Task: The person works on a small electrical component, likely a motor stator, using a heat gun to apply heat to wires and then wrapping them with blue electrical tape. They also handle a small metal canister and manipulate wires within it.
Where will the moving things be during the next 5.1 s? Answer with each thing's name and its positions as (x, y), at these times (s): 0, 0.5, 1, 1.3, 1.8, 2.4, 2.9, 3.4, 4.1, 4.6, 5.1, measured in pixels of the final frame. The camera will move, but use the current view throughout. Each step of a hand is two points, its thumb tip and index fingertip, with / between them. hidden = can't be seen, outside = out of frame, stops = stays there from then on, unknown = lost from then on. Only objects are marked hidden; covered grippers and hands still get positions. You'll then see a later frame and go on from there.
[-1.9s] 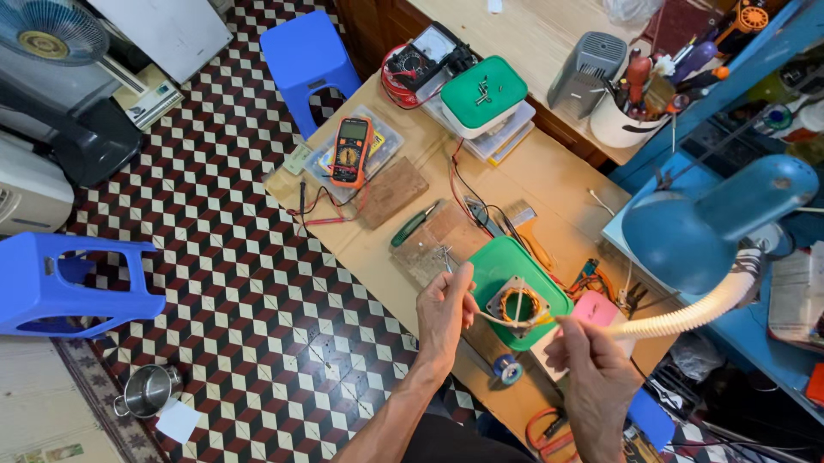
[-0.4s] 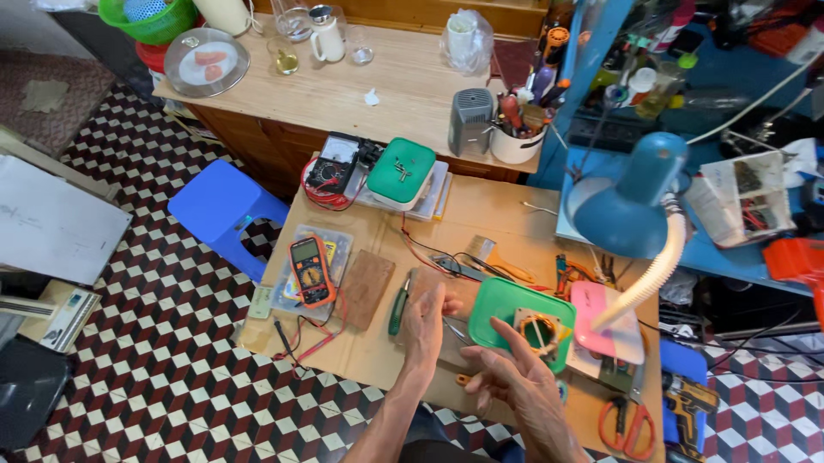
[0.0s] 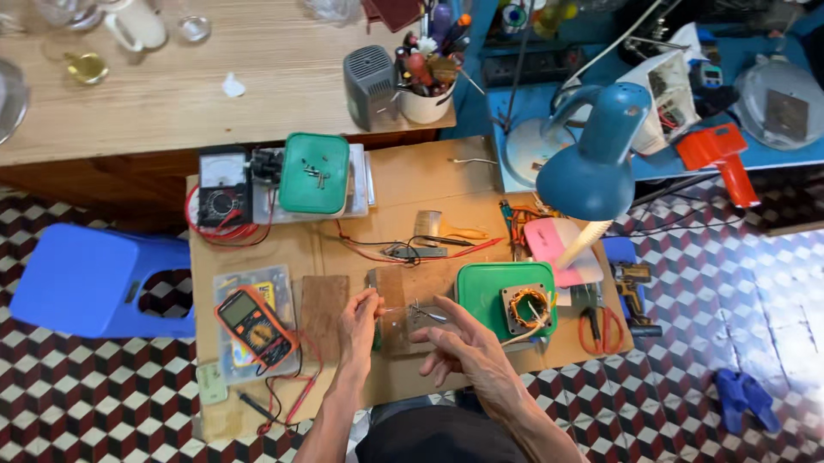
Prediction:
green-lidded plastic box: (503, 300) (503, 300) (503, 300) (503, 300) (503, 300) (503, 300) (503, 300) (503, 300) (517, 345) (437, 365) (381, 376)
motor stator with wire leads: (527, 307) (527, 307) (527, 307) (527, 307) (527, 307) (527, 307) (527, 307) (527, 307) (540, 356) (462, 377) (402, 382)
left hand: (374, 296)/(376, 291) (389, 288)/(392, 286) (384, 275)/(381, 273) (390, 333)/(384, 326) outside outside outside (509, 436)/(491, 418) (498, 371)/(480, 352) (414, 387)/(414, 376) (357, 406)/(358, 392)
right hand: (439, 330)/(439, 300) (439, 303)/(428, 293) (474, 315)/(456, 308) (550, 387)/(524, 374) outside outside outside outside (602, 358)/(569, 351) (564, 350)/(554, 347) (498, 321)/(502, 311)

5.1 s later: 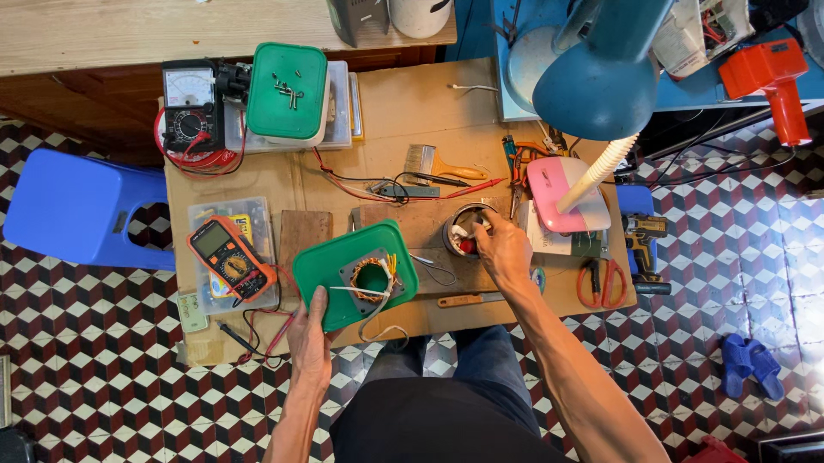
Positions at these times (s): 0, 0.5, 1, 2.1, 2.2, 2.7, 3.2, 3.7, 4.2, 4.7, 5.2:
green-lidded plastic box: (354, 274) (358, 272) (361, 268) (360, 267) (360, 269) (359, 272) (359, 270) (363, 271) (370, 265) (367, 264) (379, 265)
motor stator with wire leads: (372, 279) (374, 278) (379, 272) (375, 274) (375, 274) (371, 279) (367, 275) (372, 278) (380, 274) (377, 271) (390, 272)
small black piece: (476, 224) (484, 226) (516, 224) hidden hidden hidden hidden hidden hidden hidden hidden
crumpled white packet: hidden (461, 230) (461, 230) (462, 227) (472, 225) hidden hidden hidden hidden hidden (455, 258)
left hand: (319, 294)/(326, 283) (321, 289)/(328, 279) (327, 283)/(332, 275) (325, 284)/(329, 278) (326, 283)/(332, 279) (327, 285)/(332, 283) (325, 286)/(329, 284) (328, 288)/(334, 286) (332, 283)/(337, 278) (332, 277)/(338, 275) (348, 275)/(353, 272)
right hand: (475, 224)/(482, 215) (495, 227)/(496, 231) (528, 228)/(534, 232) (476, 231)/(477, 226) (484, 231)/(488, 228) (484, 247)/(481, 235) (450, 235)/(455, 230) (454, 226)/(450, 231) (450, 235)/(452, 242) (453, 241)/(451, 247) (457, 239)/(458, 243)

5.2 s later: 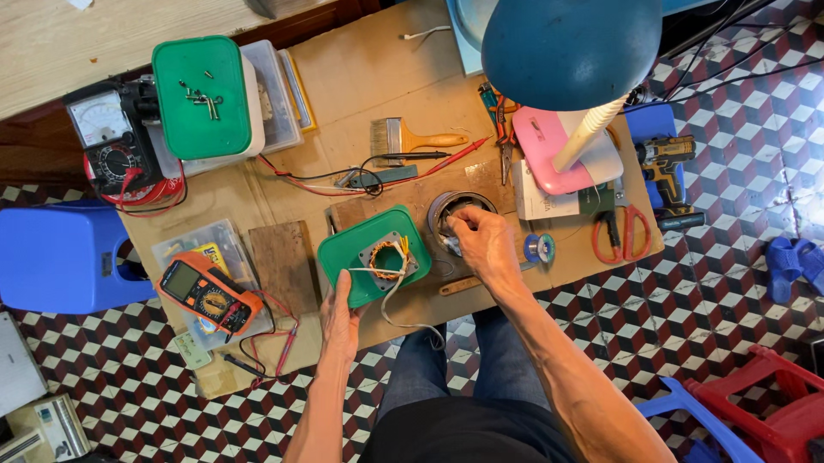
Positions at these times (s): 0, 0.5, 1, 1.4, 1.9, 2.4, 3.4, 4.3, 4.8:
round metal canister: (460, 220) (460, 220) (470, 216) (482, 198) (481, 190) (495, 184) (487, 180) stops
crumpled white packet: (451, 240) (470, 226) (483, 208) (487, 199) (491, 187) (496, 175) (499, 170) stops
left hand: (342, 275)/(349, 265) (348, 276)/(352, 278) (432, 243)/(429, 227) (454, 210)/(451, 194) (461, 203)/(455, 193) (475, 198)/(477, 161) (480, 191)/(475, 161) (463, 182)/(477, 159) (473, 193)/(466, 170)
right hand: (450, 218)/(453, 220) (480, 215)/(500, 199) (489, 207)/(490, 203) (495, 186)/(498, 178) (493, 178)/(492, 152) (506, 171)/(504, 150) (498, 182)/(513, 153) (499, 180)/(512, 152) (502, 176)/(511, 152)

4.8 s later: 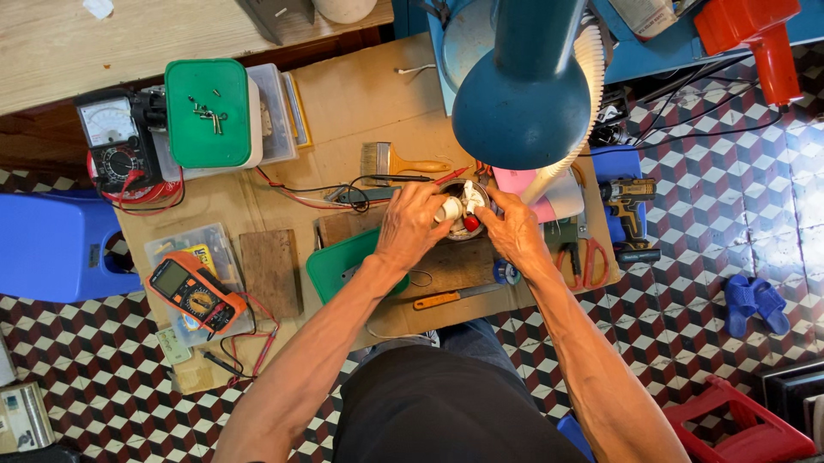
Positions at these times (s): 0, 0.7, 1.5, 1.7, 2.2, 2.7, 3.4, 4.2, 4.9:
small cylinder with tan cap: (451, 208) (428, 201) (454, 223) (457, 221) hidden hidden hidden hidden hidden
left hand: (449, 222)/(444, 200) (442, 210)/(426, 187) (449, 206)/(441, 207) (450, 207)/(444, 200) (449, 204)/(448, 198) (445, 212)/(443, 205) (454, 196)/(448, 192) (432, 206)/(428, 199) (440, 211)/(424, 191)
right hand: (476, 208)/(486, 187) (476, 209)/(487, 186) (475, 210)/(483, 186) (477, 209)/(483, 184) (478, 212)/(483, 187) (480, 209)/(480, 184) (483, 203)/(479, 184) (487, 211)/(490, 191) (471, 227)/(464, 201)

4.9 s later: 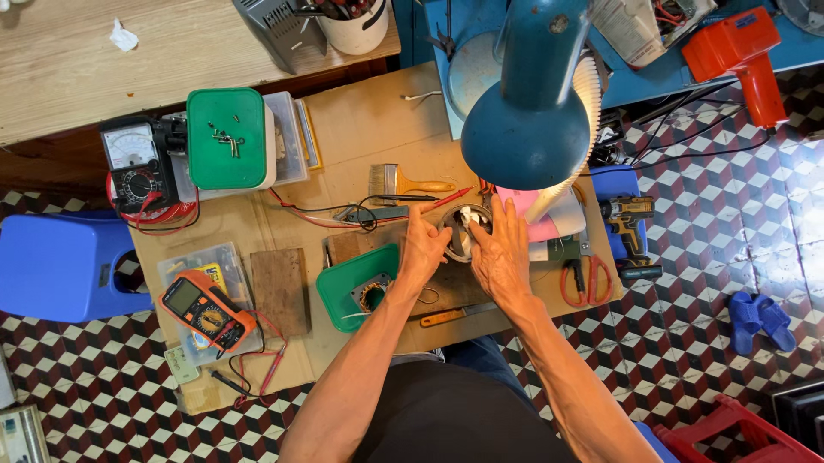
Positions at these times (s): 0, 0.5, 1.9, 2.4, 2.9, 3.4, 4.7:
red-capped tube: (479, 235) (477, 230) (458, 240) stops
left hand: (449, 230)/(433, 211) (456, 232)/(443, 227) (466, 260)/(467, 223) (466, 259)/(461, 234) (465, 262)/(464, 235) (463, 264)/(458, 234) (461, 261)/(464, 217)
right hand: (479, 246)/(472, 221) (476, 250)/(460, 233) (495, 259)/(482, 243) (486, 232)/(473, 206) (489, 238)/(487, 225) (484, 231)/(478, 213) (492, 259)/(488, 254)

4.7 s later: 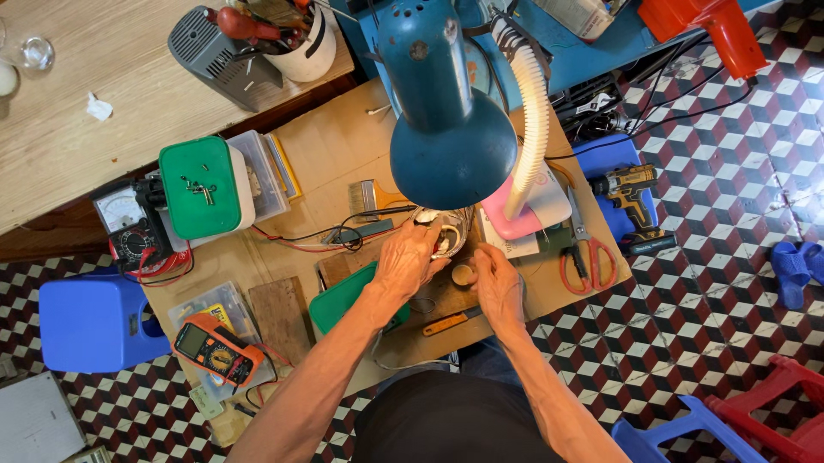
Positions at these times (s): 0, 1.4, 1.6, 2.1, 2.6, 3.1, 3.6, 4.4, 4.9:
left hand: (445, 263)/(440, 218) (450, 264)/(445, 220) (450, 262)/(444, 218) (464, 251)/(438, 212) (427, 229)/(422, 227) (433, 222)/(443, 207) (438, 205)/(434, 223) (434, 246)/(430, 242) (455, 238)/(452, 226)
right hand: (478, 256)/(477, 250) (467, 231)/(466, 224) (466, 231)/(464, 225) (467, 231)/(465, 226) (466, 230)/(464, 224) (470, 228)/(466, 223) (464, 233)/(463, 226) (473, 230)/(472, 224) (470, 230)/(470, 224)

